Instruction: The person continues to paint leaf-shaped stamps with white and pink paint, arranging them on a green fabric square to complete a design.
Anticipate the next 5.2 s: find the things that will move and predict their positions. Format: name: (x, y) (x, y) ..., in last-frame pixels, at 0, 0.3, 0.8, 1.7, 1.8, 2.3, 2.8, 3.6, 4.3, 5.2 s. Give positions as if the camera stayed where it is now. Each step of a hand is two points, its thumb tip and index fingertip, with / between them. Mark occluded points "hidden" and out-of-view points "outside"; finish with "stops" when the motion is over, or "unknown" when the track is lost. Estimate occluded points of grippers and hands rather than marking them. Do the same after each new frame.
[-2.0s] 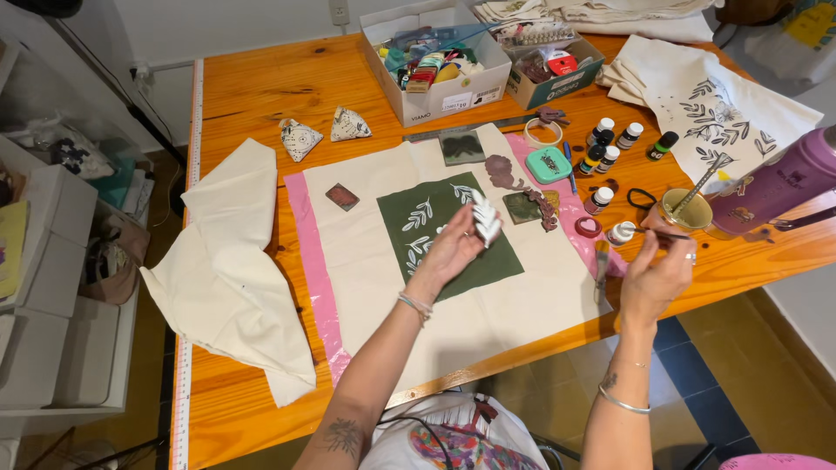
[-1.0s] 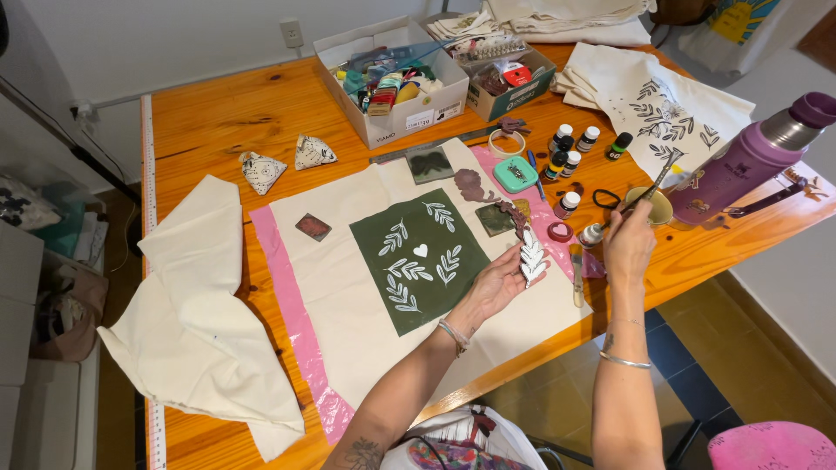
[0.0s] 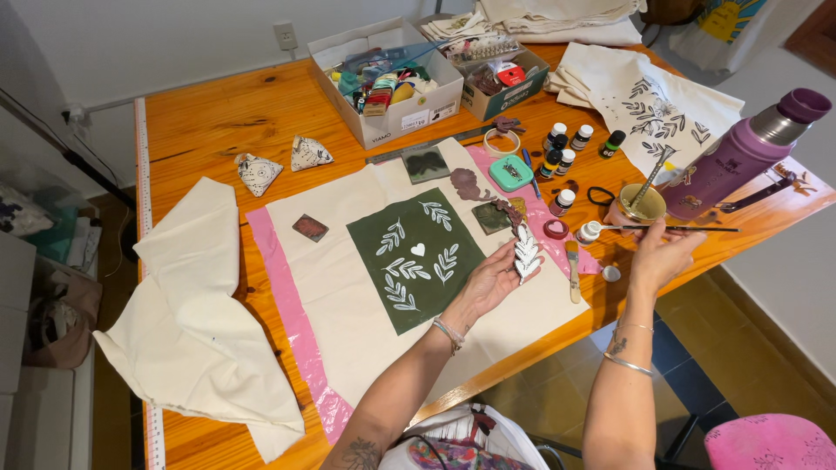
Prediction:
leaf-shaped stamp: (525, 252) (521, 250) (517, 248) (514, 242) (514, 243) (514, 250) (511, 250) (511, 249) (508, 241) (506, 250)
thin black paintbrush: (669, 228) (684, 235) (616, 223) (617, 220) (616, 219) (613, 211) (620, 215) (605, 211) (607, 229) (585, 209)
left hand: (516, 257)/(520, 237) (512, 253)/(518, 236) (510, 277)/(516, 233) (510, 266)/(513, 223) (509, 267)/(514, 223) (505, 271)/(514, 230) (503, 271)/(512, 230) (503, 272)/(512, 230) (506, 267)/(507, 223) (503, 274)/(508, 230)
right hand: (667, 216)/(677, 234) (685, 224)/(685, 234) (611, 217)/(610, 217) (617, 213)/(615, 212) (613, 212)/(612, 210) (601, 207)/(599, 207) (623, 206)/(620, 204) (597, 205)/(596, 203) (601, 222)/(601, 222) (575, 205)/(573, 203)

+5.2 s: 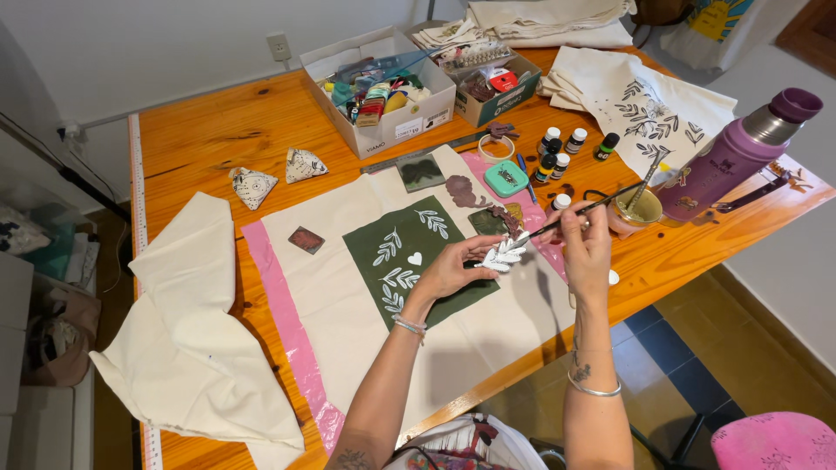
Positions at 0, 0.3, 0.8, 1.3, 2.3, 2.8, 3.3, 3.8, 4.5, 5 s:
leaf-shaped stamp: (503, 255) (505, 254) (506, 250) (505, 242) (499, 233) (492, 226) (495, 227) (494, 229) (494, 228) (500, 235)
thin black paintbrush: (580, 211) (582, 212) (593, 224) (594, 238) (588, 245) (577, 254) (576, 250) (562, 251) (588, 240) (573, 222)
left hand: (500, 279)/(504, 234) (502, 279)/(506, 235) (502, 276)/(504, 232) (502, 270)/(499, 227) (501, 262)/(494, 222) (496, 252)/(484, 215) (497, 255)/(486, 217) (497, 255)/(487, 215) (495, 255)/(486, 216) (499, 264)/(495, 222)
right hand: (569, 208)/(568, 205) (567, 210)/(567, 208) (580, 218)/(579, 218) (588, 231)/(591, 231) (579, 238)/(582, 241) (564, 250)/(569, 246) (563, 248)/(566, 245) (549, 249)/(552, 246) (579, 238)/(582, 234) (557, 225)/(557, 217)

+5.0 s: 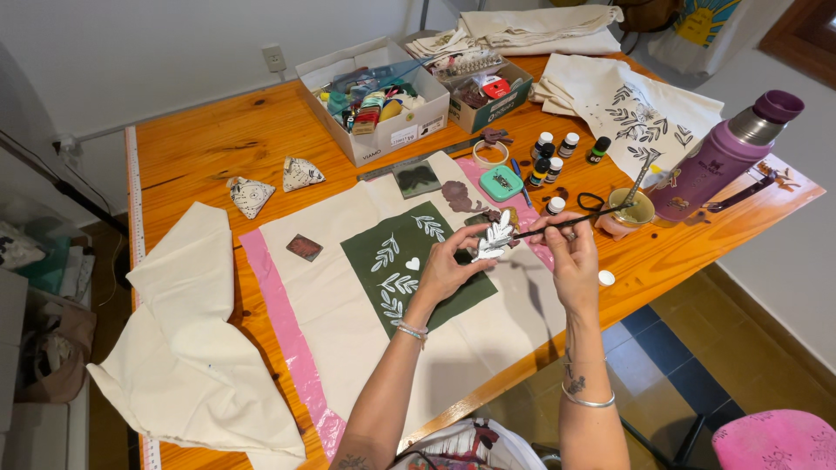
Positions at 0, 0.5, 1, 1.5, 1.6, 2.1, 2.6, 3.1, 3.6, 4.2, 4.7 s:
leaf-shaped stamp: (495, 238) (498, 240) (497, 237) (502, 245) (501, 245) (500, 243) (494, 239) (467, 221) (428, 257) (435, 267) (401, 262)
thin black paintbrush: (566, 223) (565, 225) (590, 226) (598, 215) (600, 220) (620, 234) (551, 275) (552, 283) stops
left hand: (495, 267)/(490, 225) (498, 268)/(493, 227) (496, 266)/(490, 227) (499, 273)/(496, 233) (499, 273)/(496, 234) (498, 270)/(495, 231) (495, 266)/(490, 226) (477, 246)/(461, 208) (440, 280)/(422, 244) (453, 295)/(426, 258) (408, 277)/(400, 256)
right hand: (551, 226)/(550, 219) (551, 225)/(552, 221) (576, 225)/(581, 220) (586, 215)/(590, 208) (594, 218)/(598, 213) (609, 226)/(612, 224) (556, 277)/(546, 264) (550, 273)/(545, 258) (459, 279)/(455, 258) (448, 278)/(446, 264) (414, 268)/(414, 236)

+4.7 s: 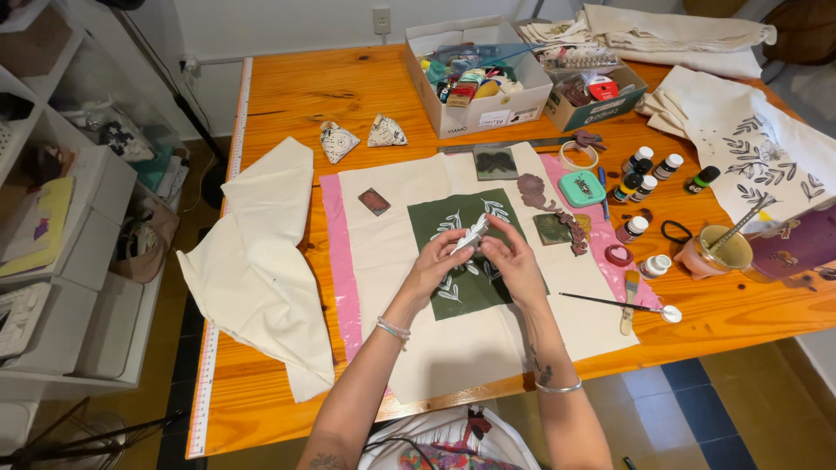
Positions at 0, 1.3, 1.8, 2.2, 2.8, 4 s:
leaf-shaped stamp: (470, 235) (431, 203) (433, 200) (435, 200) (520, 247) (532, 265)
left hand: (474, 251)/(469, 230) (414, 211)/(412, 210) (417, 210)/(415, 211) (419, 210)/(417, 209) (432, 205)/(425, 209) (524, 243)/(522, 244)
right hand: (482, 245)/(490, 214) (449, 206)/(444, 196) (451, 201)/(448, 190) (454, 200)/(452, 193) (533, 252)/(535, 241) (534, 286)/(542, 287)

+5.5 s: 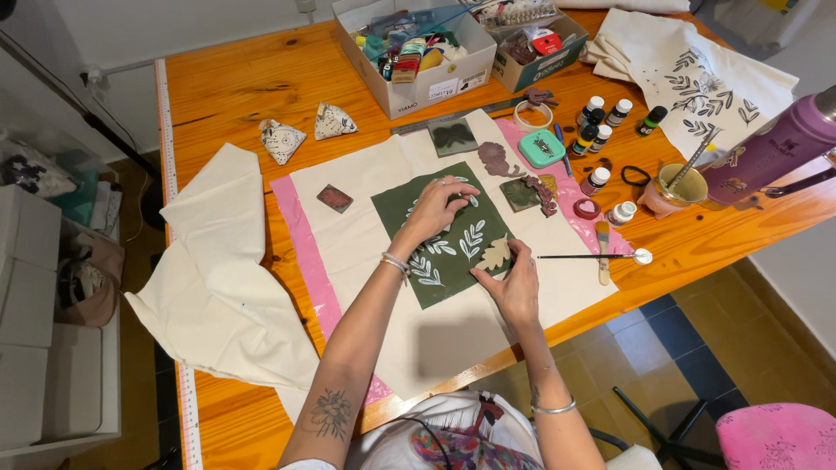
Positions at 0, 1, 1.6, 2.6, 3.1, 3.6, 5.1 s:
left hand: (466, 204)/(477, 195) (450, 208)/(459, 199) (452, 213)/(460, 205) (455, 217)/(462, 211) (464, 224)/(469, 217) (449, 217)/(456, 211) (497, 328)/(482, 295)
right hand: (470, 274)/(512, 240) (470, 274)/(508, 239) (481, 273)/(510, 231) (467, 274)/(504, 239) (477, 274)/(506, 228) (490, 272)/(503, 222) (483, 267)/(518, 232)

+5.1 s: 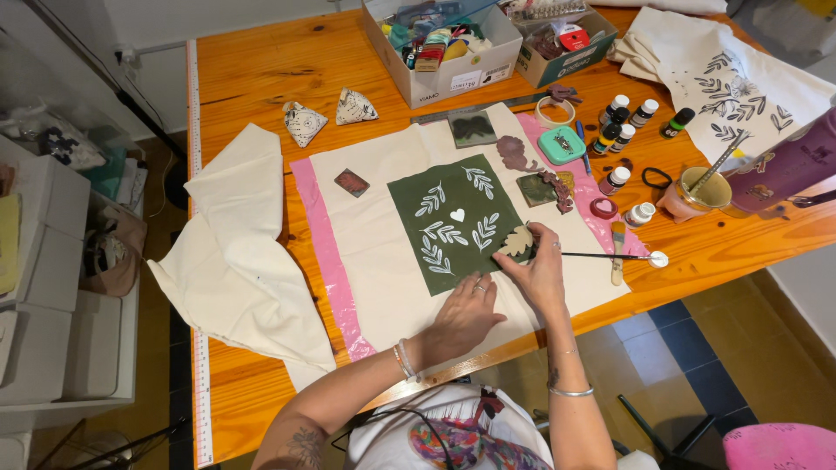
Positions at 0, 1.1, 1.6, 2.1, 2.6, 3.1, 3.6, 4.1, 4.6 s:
leaf-shaped stamp: (516, 243) (507, 251) (508, 248) (507, 249) (508, 248) (507, 249) (508, 249) (538, 236) (543, 232)
left hand: (504, 319)/(491, 286) (507, 341)/(501, 321) (506, 336)/(499, 319) (508, 334)/(497, 319) (525, 345)/(510, 331) (530, 342)/(513, 333) (533, 334)/(519, 324) (534, 345)/(525, 330) (547, 340)/(534, 325)
right hand: (494, 258)/(532, 225) (480, 268)/(526, 232) (481, 265)/(530, 227) (483, 266)/(530, 226) (482, 264)/(530, 226) (483, 266)/(529, 225) (484, 267)/(530, 225) (519, 255)/(562, 211) (535, 260)/(561, 204)

